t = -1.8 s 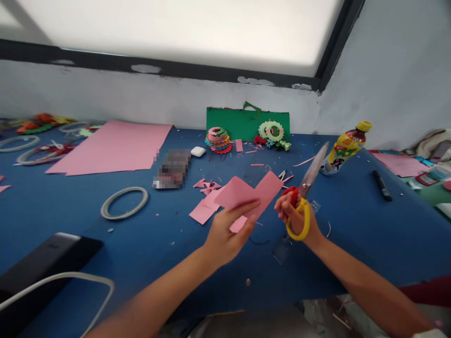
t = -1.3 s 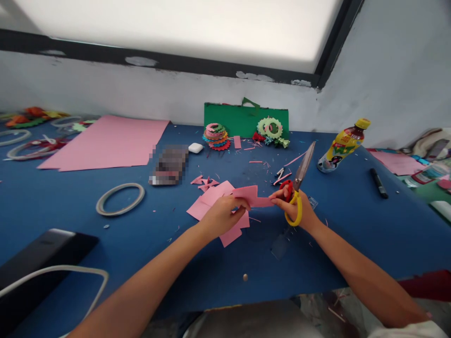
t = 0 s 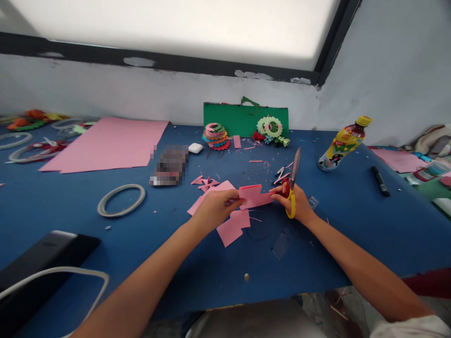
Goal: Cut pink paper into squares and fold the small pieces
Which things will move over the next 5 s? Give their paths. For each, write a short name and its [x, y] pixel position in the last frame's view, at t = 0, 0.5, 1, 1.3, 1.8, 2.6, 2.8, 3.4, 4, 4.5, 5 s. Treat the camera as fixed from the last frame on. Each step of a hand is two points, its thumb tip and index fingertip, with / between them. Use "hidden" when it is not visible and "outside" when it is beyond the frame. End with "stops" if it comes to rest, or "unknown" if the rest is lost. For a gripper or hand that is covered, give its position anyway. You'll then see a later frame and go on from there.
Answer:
scissors with red and yellow handles: [292, 184] [292, 184] [291, 184] [291, 184] [302, 181] [278, 212] [272, 220] stops
pink paper cutout: [254, 197] [254, 198] [254, 198] [255, 199] [257, 196] [212, 170] [212, 171] [225, 178] stops
left hand: [244, 201]/[245, 202] [241, 204]/[244, 207] [239, 202]/[243, 207] [239, 202]/[242, 206] [246, 204]/[242, 202] [219, 186]/[214, 177] [221, 188]/[216, 179] [233, 196]/[232, 188] [235, 200]/[235, 192] [236, 200]/[235, 192] [235, 198]/[234, 188]

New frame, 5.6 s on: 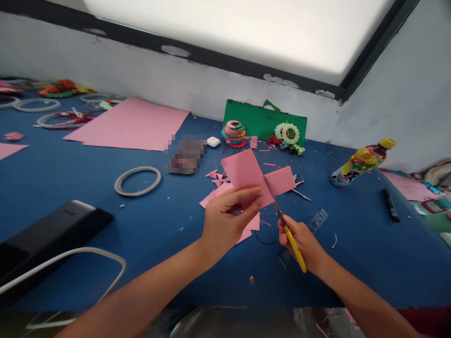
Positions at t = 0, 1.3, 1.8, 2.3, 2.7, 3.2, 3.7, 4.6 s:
scissors with red and yellow handles: [283, 223] [330, 205] [325, 208] [326, 209] [334, 210] [335, 209] [288, 216] [281, 225]
pink paper cutout: [254, 179] [280, 207] [286, 204] [285, 205] [283, 206] [288, 203] [252, 166] [264, 182]
left hand: [261, 200]/[260, 191] [274, 223]/[276, 198] [272, 222]/[285, 206] [270, 222]/[280, 208] [278, 224]/[272, 192] [277, 223]/[284, 215] [243, 181]/[243, 174] [258, 197]/[259, 188]
right hand: [277, 233]/[278, 234] [292, 211]/[307, 214] [289, 211]/[302, 217] [288, 212]/[303, 217] [296, 209]/[309, 216] [299, 208]/[312, 214] [283, 220]/[281, 221] [268, 250]/[273, 230]

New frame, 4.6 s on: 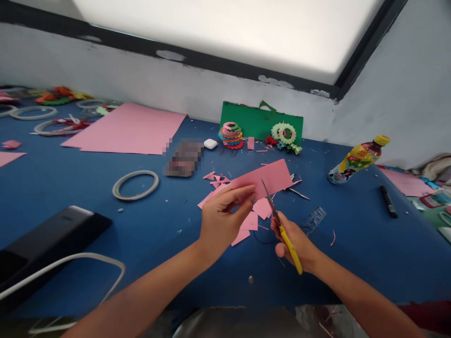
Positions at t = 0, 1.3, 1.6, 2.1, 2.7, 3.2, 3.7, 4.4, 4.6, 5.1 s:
scissors with red and yellow handles: [279, 224] [278, 222] [283, 213] [294, 195] [300, 203] [300, 203] [300, 203] [300, 203] [300, 203] [296, 202]
pink paper cutout: [259, 182] [263, 186] [253, 188] [254, 214] hidden hidden hidden hidden hidden hidden
pile of pink paper squares: [245, 214] [245, 214] [245, 214] [245, 214] [243, 211] [243, 205] [240, 196] [251, 192] stops
left hand: [254, 197]/[255, 188] [257, 202]/[259, 194] [256, 198]/[258, 193] [253, 214]/[254, 203] [241, 223]/[245, 213] [237, 235]/[244, 199] [231, 202]/[230, 180] [252, 213]/[253, 191] [254, 201]/[251, 185] [260, 191]/[255, 177]
right hand: [266, 249]/[271, 229] [272, 230]/[272, 232] [275, 223]/[279, 225] [295, 202]/[298, 192] [262, 226]/[255, 199] [260, 202]/[255, 190] [254, 214]/[251, 194] [268, 201]/[260, 185] [267, 198]/[263, 185] [295, 209]/[298, 194]

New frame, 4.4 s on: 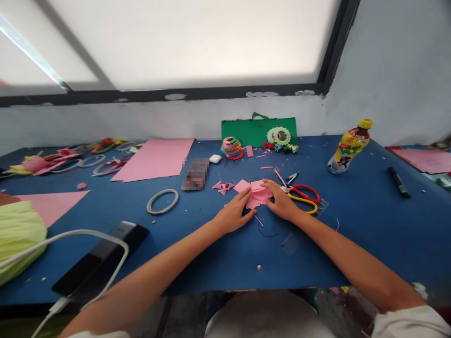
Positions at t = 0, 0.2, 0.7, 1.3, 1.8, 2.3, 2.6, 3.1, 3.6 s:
scissors with red and yellow handles: [295, 195] [295, 195] [294, 195] [289, 192] [290, 180] [294, 195] [292, 201] [292, 202] [295, 197]
small pink paper square: hidden hidden hidden [249, 163] [249, 178] [249, 203] [251, 209] [248, 205] [247, 200]
left hand: [255, 211]/[254, 192] [255, 200]/[251, 187] [262, 192]/[257, 180] [255, 173]/[254, 170] [238, 187]/[239, 188] [247, 198]/[247, 215] [249, 206]/[248, 212] [248, 207]/[247, 208] [240, 204]/[242, 206]
right hand: [269, 199]/[259, 186] [267, 197]/[261, 185] [297, 204]/[298, 188] [296, 196]/[297, 191] [291, 192]/[295, 178] [288, 204]/[300, 196] [286, 210]/[299, 198] [286, 212]/[298, 199] [291, 204]/[301, 195]

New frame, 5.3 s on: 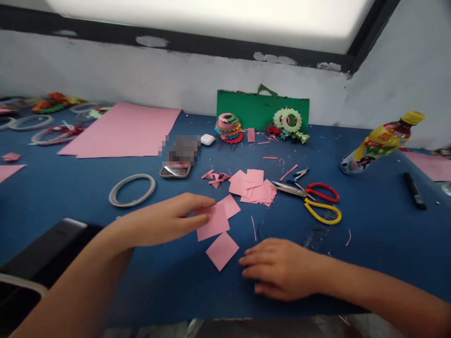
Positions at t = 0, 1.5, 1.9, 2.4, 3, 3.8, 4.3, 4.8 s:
small pink paper square: [222, 251] [269, 197] [263, 211] [262, 214] [262, 215] [265, 214] stops
small pink paper square: [212, 222] [212, 195] [217, 198] stops
small pink paper square: [228, 207] [227, 180] stops
left hand: [211, 212]/[217, 206] [248, 216]/[252, 193] [255, 208]/[260, 206] [254, 215]/[261, 219] [254, 216]/[260, 220] [257, 223]/[261, 221] [260, 230]/[269, 221] [260, 230]/[269, 220]
right hand: [257, 293]/[243, 279] [275, 195]/[271, 192] [269, 208]/[260, 208] [273, 219]/[267, 222] [273, 219]/[266, 223] [278, 218]/[272, 219] stops

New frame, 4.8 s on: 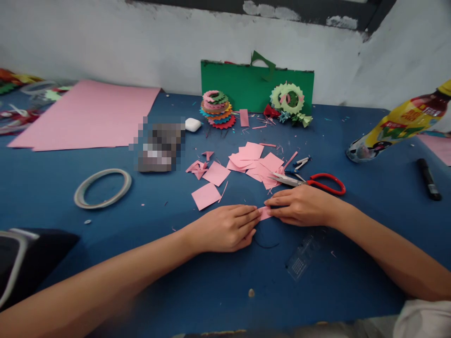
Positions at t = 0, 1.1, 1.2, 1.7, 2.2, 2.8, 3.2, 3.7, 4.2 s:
small pink paper square: [264, 213] [260, 214] [262, 219] [259, 216] [261, 218] [261, 215] [260, 196] [258, 203] [260, 208]
left hand: [256, 231]/[265, 219] [254, 220]/[253, 218] [256, 218]/[258, 211] [255, 216]/[257, 216] [243, 206]/[243, 209] [257, 223]/[261, 223] [249, 203]/[254, 209] [255, 214]/[261, 198] [250, 206]/[250, 217]
right hand: [278, 218]/[269, 215] [265, 224]/[269, 207] [264, 224]/[268, 209] [265, 212]/[262, 216] [271, 214]/[268, 221] [268, 215]/[263, 220] [270, 199]/[263, 193] [261, 206]/[257, 209] [263, 203]/[271, 213]

